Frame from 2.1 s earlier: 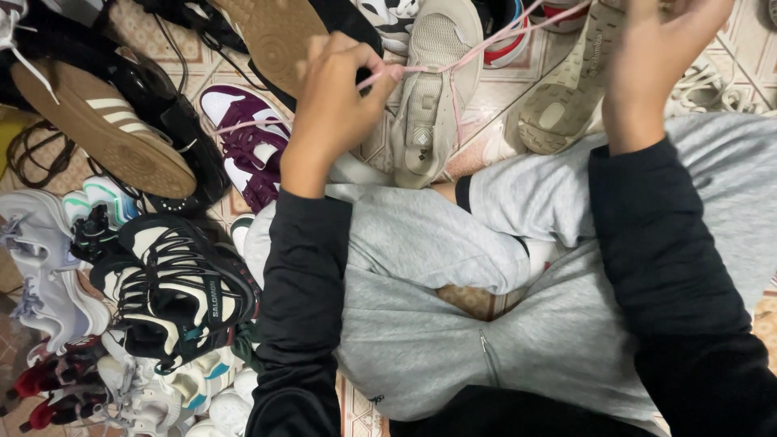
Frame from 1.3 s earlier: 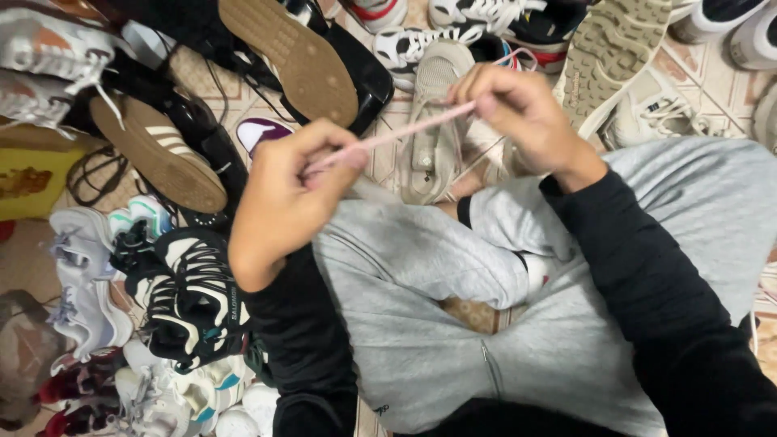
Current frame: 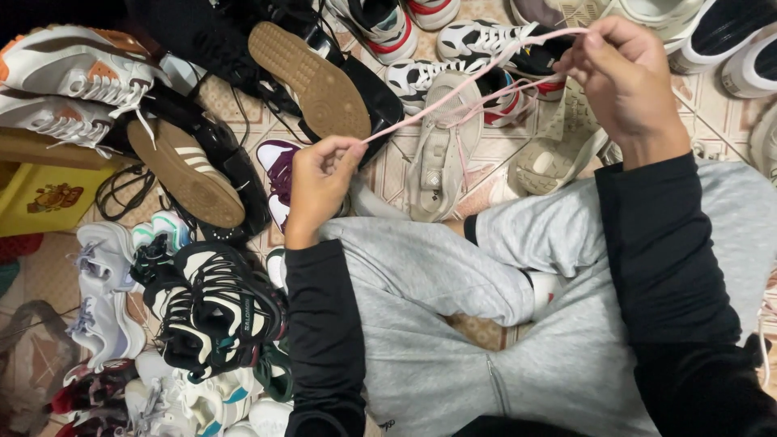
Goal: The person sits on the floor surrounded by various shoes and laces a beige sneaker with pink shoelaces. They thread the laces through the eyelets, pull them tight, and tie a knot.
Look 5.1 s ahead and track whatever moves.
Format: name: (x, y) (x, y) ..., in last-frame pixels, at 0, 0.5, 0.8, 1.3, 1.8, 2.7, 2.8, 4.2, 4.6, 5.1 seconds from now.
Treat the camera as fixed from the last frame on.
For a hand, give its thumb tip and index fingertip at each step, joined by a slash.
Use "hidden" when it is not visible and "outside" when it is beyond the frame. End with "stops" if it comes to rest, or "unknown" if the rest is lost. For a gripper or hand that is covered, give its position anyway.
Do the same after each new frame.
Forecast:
pink shoelace: (467, 83) (439, 122) (437, 116) (443, 110) (431, 118) (430, 124) (431, 124) (427, 128) stops
beige mesh sneaker: (444, 146) (444, 146) (444, 146) (436, 143) (432, 142) (424, 141) stops
left hand: (361, 150)/(366, 151) (427, 135)/(428, 126) (427, 120)/(424, 113) (418, 136)/(410, 125) (422, 143)/(409, 121) (412, 146)/(406, 121) (412, 147)/(406, 120) (408, 156)/(410, 125) stops
right hand: (590, 42)/(588, 43) (452, 126)/(443, 115) (440, 114)/(430, 113) (444, 93)/(441, 88) (440, 106)/(432, 102) (446, 112)/(433, 112) (445, 112)/(434, 112) (435, 116)/(430, 107) stops

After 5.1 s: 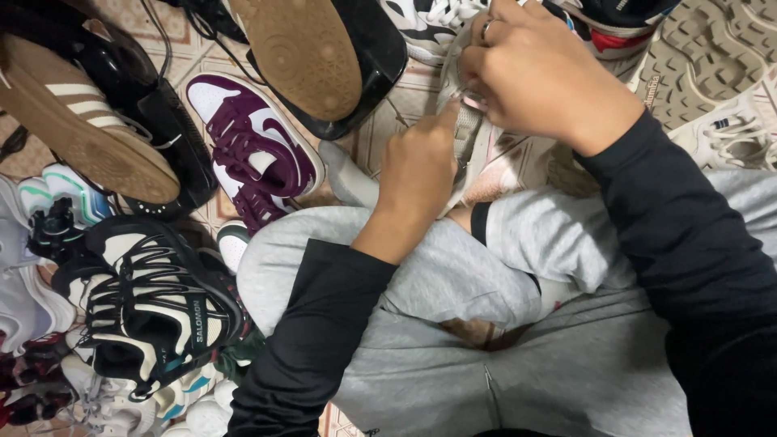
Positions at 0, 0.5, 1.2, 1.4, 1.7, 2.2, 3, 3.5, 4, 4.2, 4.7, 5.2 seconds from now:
pink shoelace: (471, 100) (473, 104) (478, 107) (478, 107) (475, 110) (477, 106) (476, 99) (471, 89) (465, 86) (465, 82) (474, 82) (472, 73)
left hand: (440, 145)/(452, 99) (439, 143)/(454, 105) (446, 132)/(452, 100) (445, 132)/(450, 99) (443, 128)/(442, 103) (460, 112)/(444, 96) (448, 101)/(447, 102) (440, 103)/(438, 104) (434, 102)/(431, 105) (433, 103)/(433, 108) (432, 107)/(431, 111) (421, 106)/(419, 108)
right hand: (485, 88)/(480, 75) (483, 79)/(478, 74) (479, 84)/(473, 75) (478, 85)/(469, 78) (480, 83)/(470, 73) (492, 77)/(481, 73) (502, 72)/(489, 63) (491, 72)/(487, 62) (485, 73)/(486, 54) (492, 81)/(495, 53) (506, 62)/(521, 61) (503, 44)/(512, 27)

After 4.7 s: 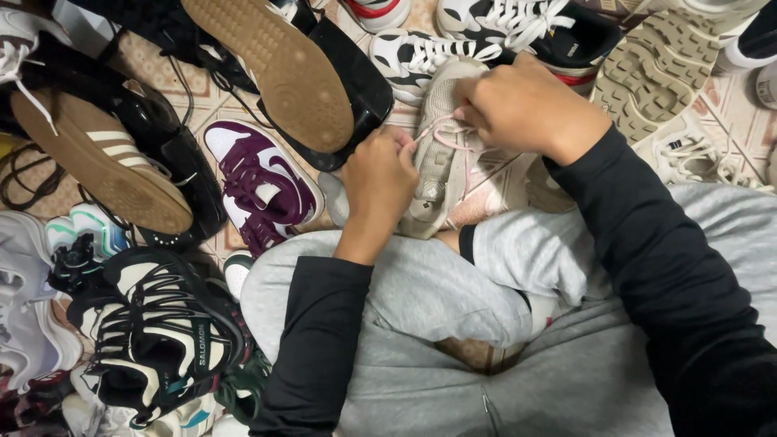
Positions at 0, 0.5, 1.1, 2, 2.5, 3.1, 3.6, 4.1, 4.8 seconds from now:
pink shoelace: (442, 127) (439, 120) (431, 123) (427, 146) (429, 163) (410, 157) (443, 150) (451, 135) (452, 132)
beige mesh sneaker: (442, 148) (442, 148) (442, 148) (442, 148) (442, 148) (442, 148) (455, 152) (458, 156) (457, 158)
left hand: (407, 149)/(406, 153) (398, 148)/(397, 150) (349, 180)/(353, 178) (271, 253)/(273, 248) (228, 305)/(225, 306) (197, 345)/(199, 346) (403, 182)/(395, 162) (428, 151)/(423, 154) (399, 162)/(398, 159)
right hand: (467, 111)/(480, 109) (463, 96)/(469, 83) (476, 91)/(467, 86) (540, 42)/(531, 28) (487, 77)/(476, 61) (491, 93)/(500, 107) (457, 147)/(461, 130) (457, 152)/(463, 144) (483, 114)/(483, 113)

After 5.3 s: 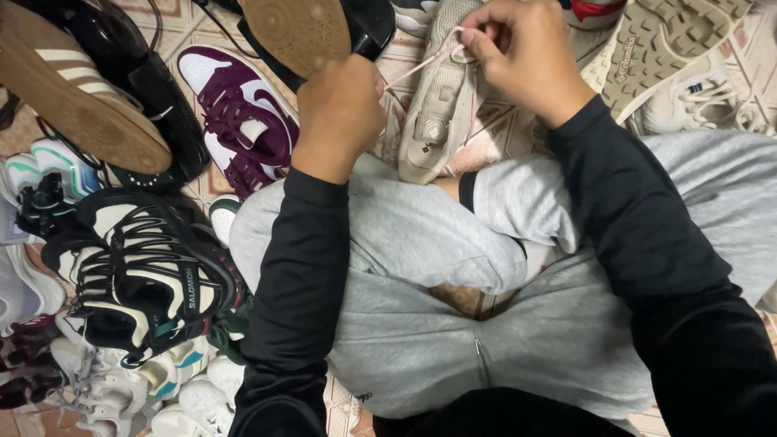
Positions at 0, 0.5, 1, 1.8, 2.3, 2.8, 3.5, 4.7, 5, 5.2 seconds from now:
pink shoelace: (435, 57) (423, 65) (421, 68) (422, 66) (419, 69) (422, 65) (423, 62) (493, 56) (508, 47) (512, 29)
beige mesh sneaker: (446, 87) (440, 94) (439, 92) (445, 75) (445, 77) (446, 76) (443, 80) (468, 72) stops
left hand: (368, 98)/(371, 97) (366, 98)/(369, 95) (362, 105)/(359, 103) (358, 123)/(355, 116) (356, 121)/(354, 116) (356, 120)/(352, 113) (342, 133)/(335, 132) (469, 61)/(473, 43) (476, 56)/(486, 40) (479, 50)/(485, 39)
right hand: (471, 35)/(466, 32) (456, 53)/(458, 54) (453, 31)/(453, 47) (458, 45)/(454, 42) (449, 46)/(442, 60) (452, 52)/(450, 45) (455, 48)/(458, 42) (521, 77)/(516, 64) (551, 61)/(545, 47) (559, 18)/outside

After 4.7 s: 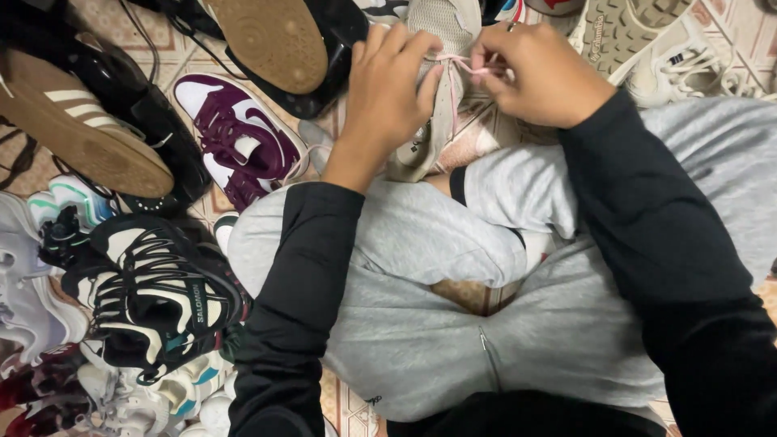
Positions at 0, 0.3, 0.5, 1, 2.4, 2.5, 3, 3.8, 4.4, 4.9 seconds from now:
pink shoelace: (459, 62) (472, 52) (474, 35) (442, 30) (453, 41) (455, 52) (451, 92) (448, 120) (453, 113) (462, 112)
left hand: (436, 68)/(436, 52) (444, 63)/(450, 48) (445, 57)/(448, 47) (441, 35)/(436, 29) (450, 1)/outside outside outside (440, 18)/(447, 4) (441, 22)/(442, 15) (431, 35)/(437, 23)
right hand: (491, 79)/(483, 67) (517, 61)/(508, 48) (519, 20)/outside unknown

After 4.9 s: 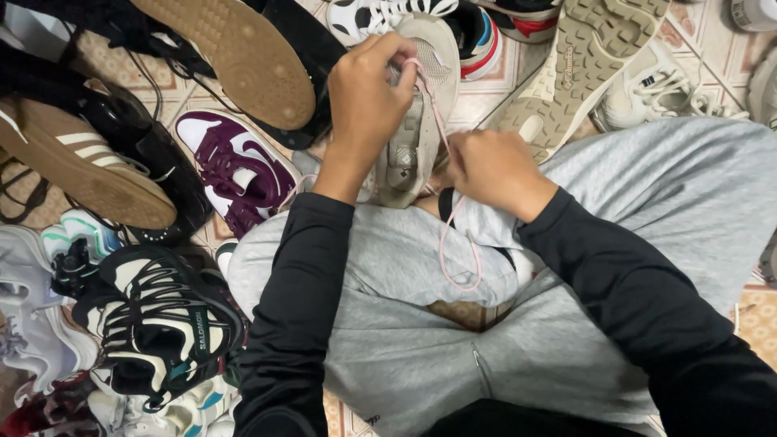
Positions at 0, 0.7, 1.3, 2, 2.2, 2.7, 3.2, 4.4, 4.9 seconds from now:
pink shoelace: (444, 136) (437, 140) (451, 198) (440, 126) (442, 124) (445, 137) (449, 141) (434, 173) (433, 172)
left hand: (407, 68)/(411, 58) (421, 81)/(420, 79) (421, 83)/(417, 78) (417, 85)/(418, 80) (417, 87)/(419, 82) (419, 87)/(415, 85) (409, 97)/(410, 90) (409, 90)/(412, 84) (404, 89)/(408, 85)
right hand: (458, 165)/(465, 162) (449, 171)/(460, 165) (441, 118)/(442, 116) (452, 134)/(444, 119) (457, 134)/(447, 125) (458, 150)/(454, 141) (460, 155)/(460, 148) (431, 119)/(431, 120) (428, 129)/(435, 138)

